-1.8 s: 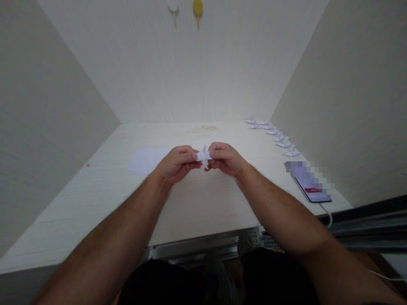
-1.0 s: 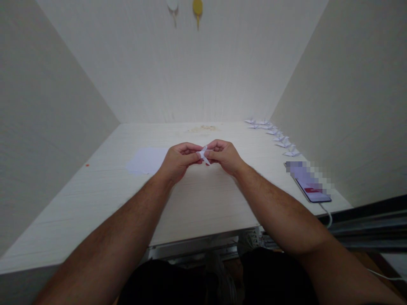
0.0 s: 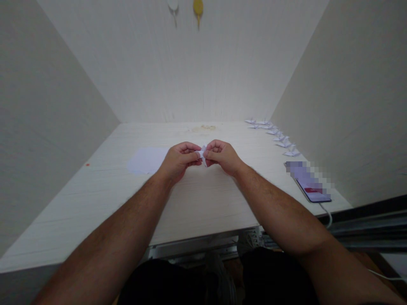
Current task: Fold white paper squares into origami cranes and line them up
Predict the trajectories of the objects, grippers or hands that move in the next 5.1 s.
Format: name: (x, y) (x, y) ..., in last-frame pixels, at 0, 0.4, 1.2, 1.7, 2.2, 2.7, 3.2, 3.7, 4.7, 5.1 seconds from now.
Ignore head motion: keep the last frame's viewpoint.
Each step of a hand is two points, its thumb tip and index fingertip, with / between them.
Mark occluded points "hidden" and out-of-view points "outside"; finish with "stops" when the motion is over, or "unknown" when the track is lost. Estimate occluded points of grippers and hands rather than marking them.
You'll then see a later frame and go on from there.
white origami crane: (203, 154) (202, 154) (200, 149) (201, 151) (201, 151) (203, 149) (202, 149) (200, 144) (248, 131) (256, 129)
left hand: (204, 155)/(199, 150) (203, 156)/(198, 152) (197, 148)/(193, 150) (196, 148)/(193, 154) (191, 150)/(191, 156) (196, 154)/(193, 158) (192, 150)/(193, 154) (193, 147)/(192, 148) (197, 148)/(198, 148) (199, 147)/(198, 148)
right hand: (202, 154)/(207, 151) (202, 155)/(207, 152) (204, 149)/(208, 153) (210, 149)/(213, 156) (215, 147)/(216, 153) (217, 144)/(217, 152) (213, 144)/(217, 152) (206, 146)/(212, 145) (254, 133)/(251, 136) (260, 133)/(258, 135)

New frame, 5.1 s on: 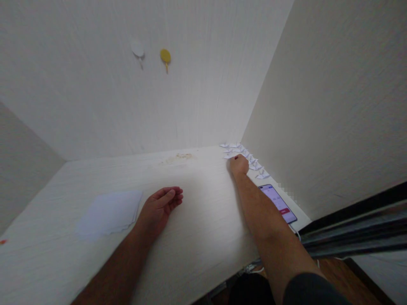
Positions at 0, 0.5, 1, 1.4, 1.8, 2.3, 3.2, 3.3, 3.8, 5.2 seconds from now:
white paper square: (111, 213) (111, 213) (111, 213) (111, 213) (111, 213) (111, 213) (111, 213) (111, 213) (111, 213) (120, 210)
left hand: (178, 190)/(178, 190) (178, 190)/(178, 190) (178, 190)/(178, 190) (179, 190)/(178, 190) (178, 190)/(178, 190) (179, 191)/(179, 192) (139, 197)/(136, 199) (133, 203)/(127, 206) (139, 216)/(128, 214) (117, 210)/(113, 209)
right hand: (235, 158)/(234, 160) (238, 157)/(236, 159) (238, 158)/(237, 159) (238, 158)/(236, 159) (238, 158)/(236, 159) (239, 160)/(239, 159) (207, 179)/(210, 182) stops

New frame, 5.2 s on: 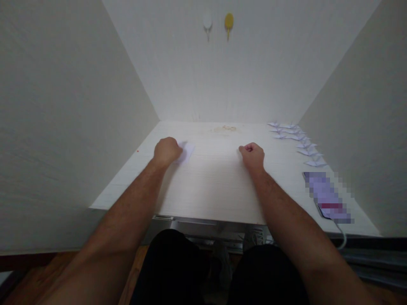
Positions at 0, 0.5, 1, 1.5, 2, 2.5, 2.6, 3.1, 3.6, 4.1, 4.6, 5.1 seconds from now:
white paper square: (181, 150) (219, 138) (224, 145) (225, 145) (222, 149) (220, 148) (220, 148) (224, 149) (226, 150) (227, 154) stops
left hand: (179, 149)/(178, 149) (211, 143)/(204, 144) (216, 149)/(210, 151) (212, 142)/(211, 149) (212, 144)/(211, 145) (213, 144)/(211, 147) (213, 144)/(211, 147) (224, 152)/(219, 153) stops
right hand: (241, 147)/(245, 151) (237, 140)/(235, 143) (233, 146)/(237, 151) (235, 146)/(239, 151) (231, 148)/(235, 152) (230, 148)/(231, 150) (230, 149)/(231, 150) (225, 151)/(234, 148) (224, 156)/(234, 151) (228, 148)/(229, 148) stops

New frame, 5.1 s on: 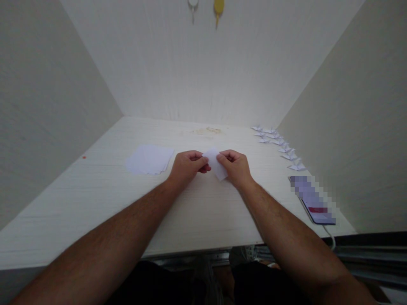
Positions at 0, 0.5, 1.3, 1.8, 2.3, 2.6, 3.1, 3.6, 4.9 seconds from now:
white paper square: (216, 164) (216, 163) (216, 164) (217, 173) (215, 169) (211, 165) (207, 157) (207, 156) (210, 171)
left hand: (211, 158)/(207, 161) (212, 159)/(207, 161) (211, 159)/(207, 162) (211, 165)/(208, 169) (207, 161)/(205, 165) (204, 159)/(202, 162) (199, 154)/(197, 157) (199, 153)/(195, 155) (198, 147)/(199, 151)
right hand: (216, 156)/(217, 158) (216, 156)/(217, 158) (216, 156)/(217, 159) (217, 157)/(220, 162) (214, 158)/(217, 163) (214, 159)/(217, 163) (215, 159)/(218, 166) (218, 154)/(220, 160) (217, 167)/(219, 171)

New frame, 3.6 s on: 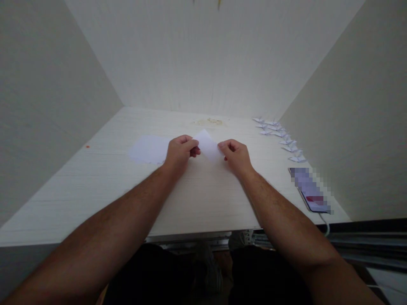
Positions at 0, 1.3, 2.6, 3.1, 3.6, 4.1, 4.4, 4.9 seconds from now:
white paper square: (208, 147) (211, 161) (211, 151) (207, 151) (205, 155) (206, 157) stops
left hand: (200, 143)/(196, 145) (199, 137)/(199, 142) (210, 147)/(207, 148) (205, 140)/(206, 138) (205, 150)/(202, 145) (208, 149)/(206, 151) (208, 149)/(208, 151) (209, 151)/(210, 152)
right hand: (218, 145)/(220, 150) (217, 157)/(219, 162) (213, 153)/(211, 147) (210, 158)/(214, 157) (209, 158)/(211, 158) (212, 156)/(215, 157) stops

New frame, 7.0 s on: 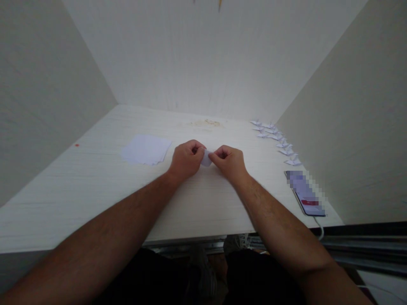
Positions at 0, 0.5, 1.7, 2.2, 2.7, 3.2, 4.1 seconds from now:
left hand: (203, 149)/(205, 152) (202, 145)/(205, 147) (199, 144)/(202, 146) (198, 144)/(201, 145) (211, 153)/(210, 155) (207, 147)/(204, 150) (211, 153)/(208, 156)
right hand: (209, 155)/(214, 160) (209, 150)/(214, 153) (208, 153)/(211, 151) (210, 151)/(211, 157) (209, 158)/(215, 167) (209, 153)/(214, 160) (214, 155)/(217, 162)

